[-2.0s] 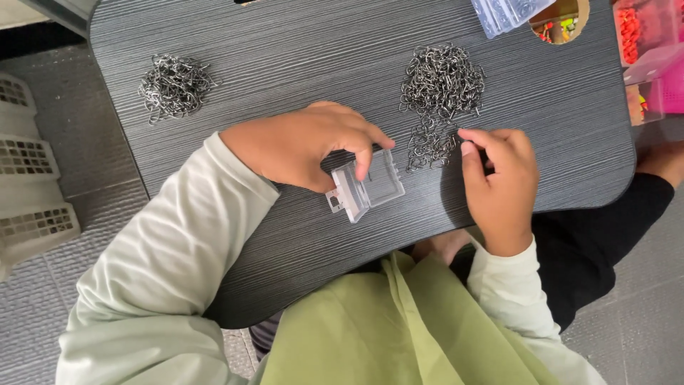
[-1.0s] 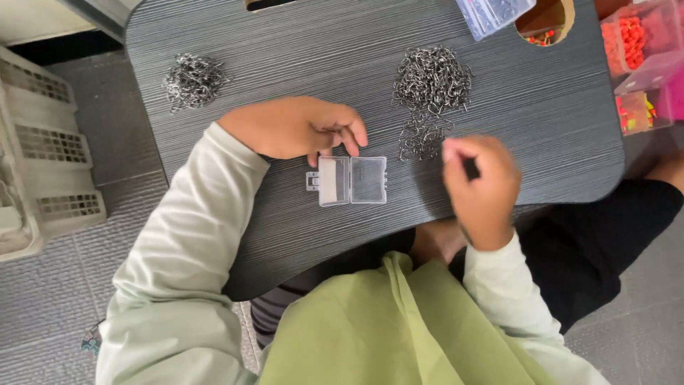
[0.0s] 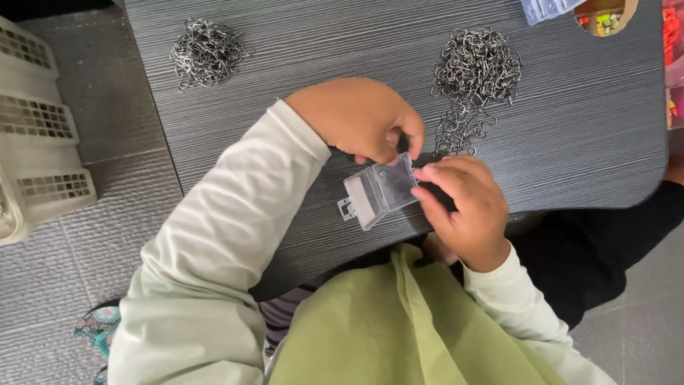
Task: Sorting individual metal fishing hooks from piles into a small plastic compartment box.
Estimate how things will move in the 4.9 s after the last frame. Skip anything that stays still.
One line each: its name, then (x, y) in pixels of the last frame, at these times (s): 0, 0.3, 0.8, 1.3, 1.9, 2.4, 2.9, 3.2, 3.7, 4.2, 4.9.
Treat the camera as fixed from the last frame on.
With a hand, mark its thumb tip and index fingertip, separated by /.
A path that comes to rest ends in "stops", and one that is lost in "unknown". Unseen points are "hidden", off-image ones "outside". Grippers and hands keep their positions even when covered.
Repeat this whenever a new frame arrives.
metal fishing hook: hidden hidden hidden hidden (452, 157) (388, 192) (388, 192) (388, 192) (388, 192) (388, 192) hidden
left hand: (386, 161)/(407, 160) (382, 157)/(405, 163) (383, 161)/(393, 155) (383, 157)/(391, 153) (382, 158)/(396, 154) (380, 158)/(395, 156) (383, 161)/(396, 157) (383, 160)/(396, 156) (381, 160)/(394, 156) stops
right hand: (411, 184)/(424, 167) (492, 142)/(495, 141) (467, 161)/(471, 151) (458, 161)/(466, 150) (463, 165)/(467, 157) (462, 166)/(459, 154) (465, 168)/(464, 153) (450, 158)/(458, 148) (457, 155)/(458, 150) (454, 161)/(450, 149) (422, 187)/(425, 169)

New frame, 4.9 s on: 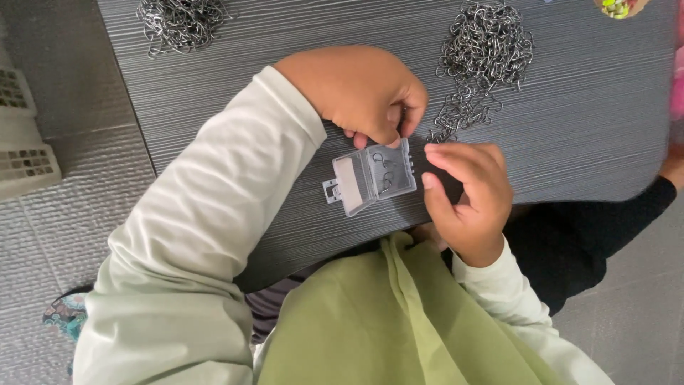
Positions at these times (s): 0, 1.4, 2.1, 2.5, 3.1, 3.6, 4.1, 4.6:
right hand: (425, 176)/(431, 158) (438, 165)/(444, 159) (467, 142)/(470, 131) (458, 153)/(463, 144) (454, 157)/(458, 150) (470, 147)/(477, 140) (452, 149)/(458, 141) (476, 141)/(482, 131)

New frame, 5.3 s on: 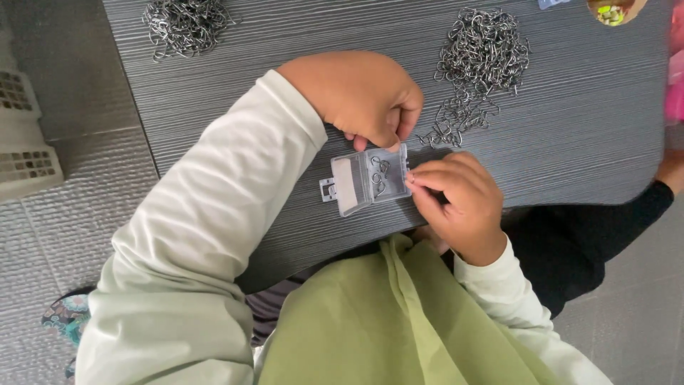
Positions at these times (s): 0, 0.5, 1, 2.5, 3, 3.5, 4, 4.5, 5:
right hand: (409, 179)/(414, 178) (475, 148)/(480, 138) (450, 155)/(460, 141) (461, 152)/(466, 149) (417, 176)/(417, 164) (430, 160)/(441, 148) (445, 160)/(449, 158) (434, 160)/(439, 156) (429, 165)/(435, 153)

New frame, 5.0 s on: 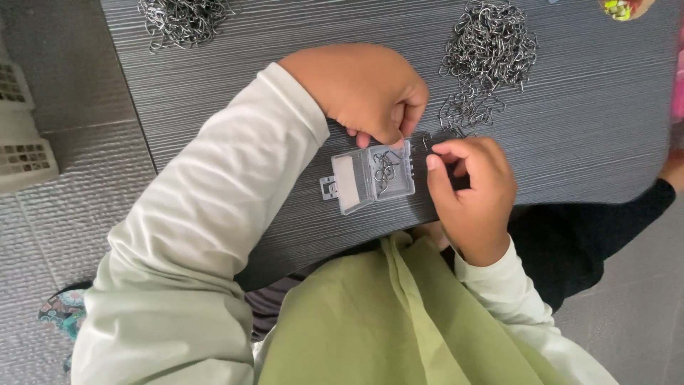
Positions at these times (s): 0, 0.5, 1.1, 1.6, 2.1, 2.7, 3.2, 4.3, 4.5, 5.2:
small clear plastic hinged box: (371, 176) (371, 177) (372, 177) (372, 177) (372, 177) (374, 175) (383, 172) stops
left hand: (382, 142)/(390, 138) (384, 146)/(390, 139) (385, 146)/(391, 139) (386, 145)/(392, 139) (385, 145)/(391, 141) (387, 142)/(393, 138) (393, 134)/(404, 134) stops
right hand: (433, 162)/(439, 150) (431, 155)/(437, 148) (438, 156)/(444, 151) (432, 161)/(435, 159) (427, 158)/(438, 140) (426, 144)/(431, 140) (493, 140)/(496, 136) (490, 132)/(498, 111) (491, 126)/(494, 112) (486, 140)/(493, 133)

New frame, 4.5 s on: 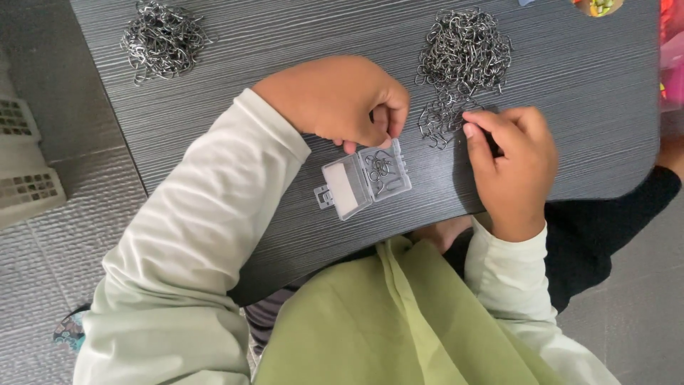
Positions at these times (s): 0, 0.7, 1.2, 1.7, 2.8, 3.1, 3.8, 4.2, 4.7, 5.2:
right hand: (469, 128)/(470, 115) (465, 143)/(470, 135) (438, 156)/(431, 140) (424, 145)/(423, 129) (458, 152)/(460, 147) (433, 168)/(437, 159) (479, 143)/(482, 132) (474, 147)/(479, 138) (455, 157)/(459, 150) (428, 170)/(436, 161)

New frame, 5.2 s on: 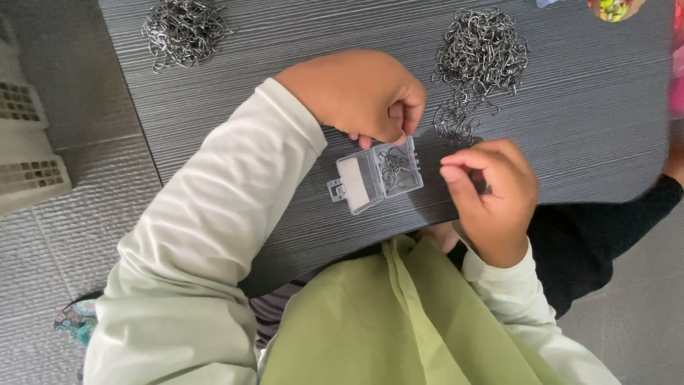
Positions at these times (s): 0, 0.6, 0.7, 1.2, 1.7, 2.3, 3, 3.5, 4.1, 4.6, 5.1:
metal fishing hook: hidden hidden hidden (475, 138) (439, 158) hidden hidden hidden hidden hidden hidden
metal fishing hook: hidden hidden hidden hidden hidden hidden hidden hidden hidden (476, 124) (431, 158)
right hand: (441, 169)/(450, 161) (471, 145)/(478, 133) (469, 145)/(475, 131) (492, 145)/(493, 141) (455, 165)/(458, 158) (495, 152)/(497, 137) (475, 153)/(484, 143) (453, 166)/(460, 159) (503, 120)/(508, 110) (484, 138)/(489, 127) (443, 166)/(443, 156)

